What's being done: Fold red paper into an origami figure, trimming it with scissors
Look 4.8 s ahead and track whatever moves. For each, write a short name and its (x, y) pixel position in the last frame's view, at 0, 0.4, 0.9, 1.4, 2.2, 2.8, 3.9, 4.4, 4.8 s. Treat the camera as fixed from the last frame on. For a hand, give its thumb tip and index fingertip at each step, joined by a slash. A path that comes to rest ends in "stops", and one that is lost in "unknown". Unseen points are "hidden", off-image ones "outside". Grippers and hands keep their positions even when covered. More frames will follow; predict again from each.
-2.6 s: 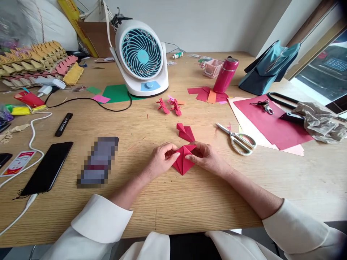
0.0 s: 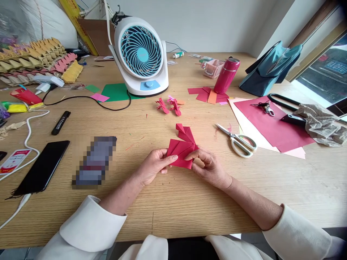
red origami paper: (181, 153) (179, 154) (182, 151) (182, 149) (180, 160) stops
left hand: (181, 157)/(180, 157) (182, 161)/(181, 160) (183, 161)/(182, 163) (184, 163)/(174, 142) (171, 163)/(176, 164) (176, 169)/(176, 170) (174, 162)/(175, 165) (163, 161)/(173, 162) (162, 175)/(176, 167)
right hand: (189, 162)/(187, 163) (188, 162)/(190, 162) (189, 156)/(194, 155) (188, 155)/(193, 157) (186, 170)/(187, 172) (186, 168)/(188, 170) (189, 163)/(187, 165) stops

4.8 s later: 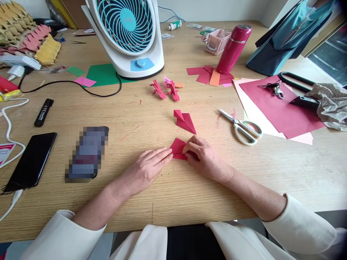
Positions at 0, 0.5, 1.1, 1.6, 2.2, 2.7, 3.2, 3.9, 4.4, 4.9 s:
red origami paper: (178, 149) (179, 149) (179, 150) (180, 149) (181, 151) (179, 151) (182, 156) (181, 159) (181, 162) (181, 164)
left hand: (159, 166)/(174, 157) (174, 184)/(178, 157) (186, 192)/(187, 158) (180, 185)/(183, 157) (174, 178)/(174, 158) (175, 155)/(174, 148) (177, 155)/(174, 144) (173, 153)/(172, 156) (169, 155)/(170, 158) (167, 156)/(170, 159)
right hand: (189, 152)/(185, 156) (189, 152)/(186, 157) (193, 151)/(186, 156) (193, 151)/(186, 156) (185, 153)/(184, 149) (180, 154)/(183, 145) (182, 155)/(186, 150) (185, 152)/(184, 151) (185, 156)/(185, 154) (185, 158)/(186, 157)

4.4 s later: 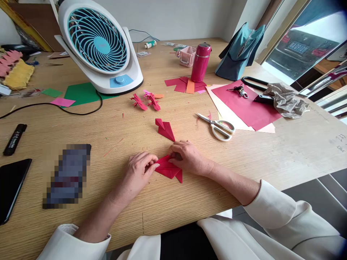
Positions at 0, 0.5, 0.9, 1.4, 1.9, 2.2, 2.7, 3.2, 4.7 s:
red origami paper: (168, 168) (167, 170) (166, 164) (159, 150) (160, 166) (158, 168) (157, 170) (156, 167) (154, 159)
left hand: (155, 163)/(156, 165) (153, 164)/(156, 166) (156, 165)/(157, 168) (163, 162)/(161, 160) (164, 162)/(159, 164) (159, 159)/(152, 166) (156, 159)/(153, 166) (155, 157)/(152, 162) (160, 158)/(161, 162)
right hand: (171, 161)/(171, 158) (171, 163)/(171, 161) (169, 157)/(170, 158) (164, 158)/(168, 157) (163, 166)/(174, 169) (162, 166)/(165, 168) (161, 171)/(166, 172) (161, 170)/(166, 170) (164, 163)/(171, 160)

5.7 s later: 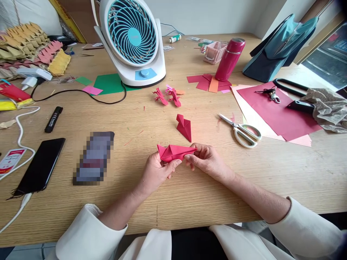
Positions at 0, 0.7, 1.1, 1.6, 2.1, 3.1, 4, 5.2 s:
left hand: (183, 161)/(179, 159) (182, 161)/(180, 157) (180, 162)/(179, 160) (179, 161)/(179, 161) (180, 164)/(174, 159) (174, 157)/(169, 150) (173, 158)/(171, 160) (174, 152)/(172, 153)
right hand: (182, 159)/(187, 158) (180, 161)/(185, 162) (183, 160)/(184, 164) (183, 158)/(184, 166) (179, 167)/(187, 169) (179, 161)/(186, 166) (180, 157)/(185, 167) (178, 168)/(192, 173)

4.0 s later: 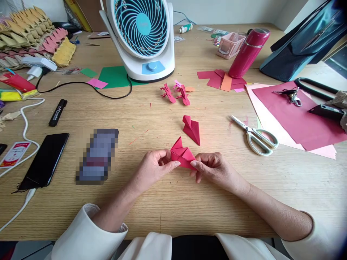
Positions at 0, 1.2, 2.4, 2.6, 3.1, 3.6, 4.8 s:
red origami paper: (183, 155) (180, 157) (183, 151) (182, 153) (196, 172) (191, 159) (190, 164)
left hand: (180, 162)/(177, 163) (182, 157)/(179, 157) (185, 154)/(185, 155) (189, 150)/(185, 152) (201, 164)/(200, 168) (183, 142)/(189, 153) (184, 160)/(187, 163)
right hand: (190, 163)/(193, 174) (187, 177)/(200, 182) (189, 168)/(201, 179) (187, 172)/(202, 180) (202, 164)/(195, 152) (199, 158)/(203, 159) (197, 163)/(196, 165)

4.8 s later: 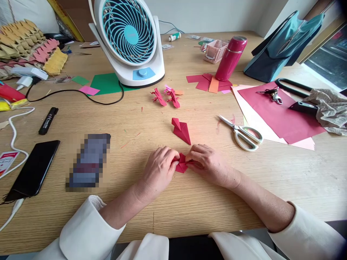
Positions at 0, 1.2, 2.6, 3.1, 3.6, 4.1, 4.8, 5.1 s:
left hand: (175, 160)/(178, 162) (177, 170)/(187, 166) (180, 161)/(181, 166) (181, 160)/(182, 164) (182, 160)/(183, 163) (177, 162)/(184, 163) (175, 172)/(188, 162) (179, 180)/(187, 165)
right hand: (187, 162)/(187, 164) (194, 169)/(193, 173) (193, 161)/(197, 166) (194, 159)/(199, 166) (194, 160)/(198, 163) (197, 159)/(196, 160) (199, 171)/(191, 168) (192, 175)/(187, 164)

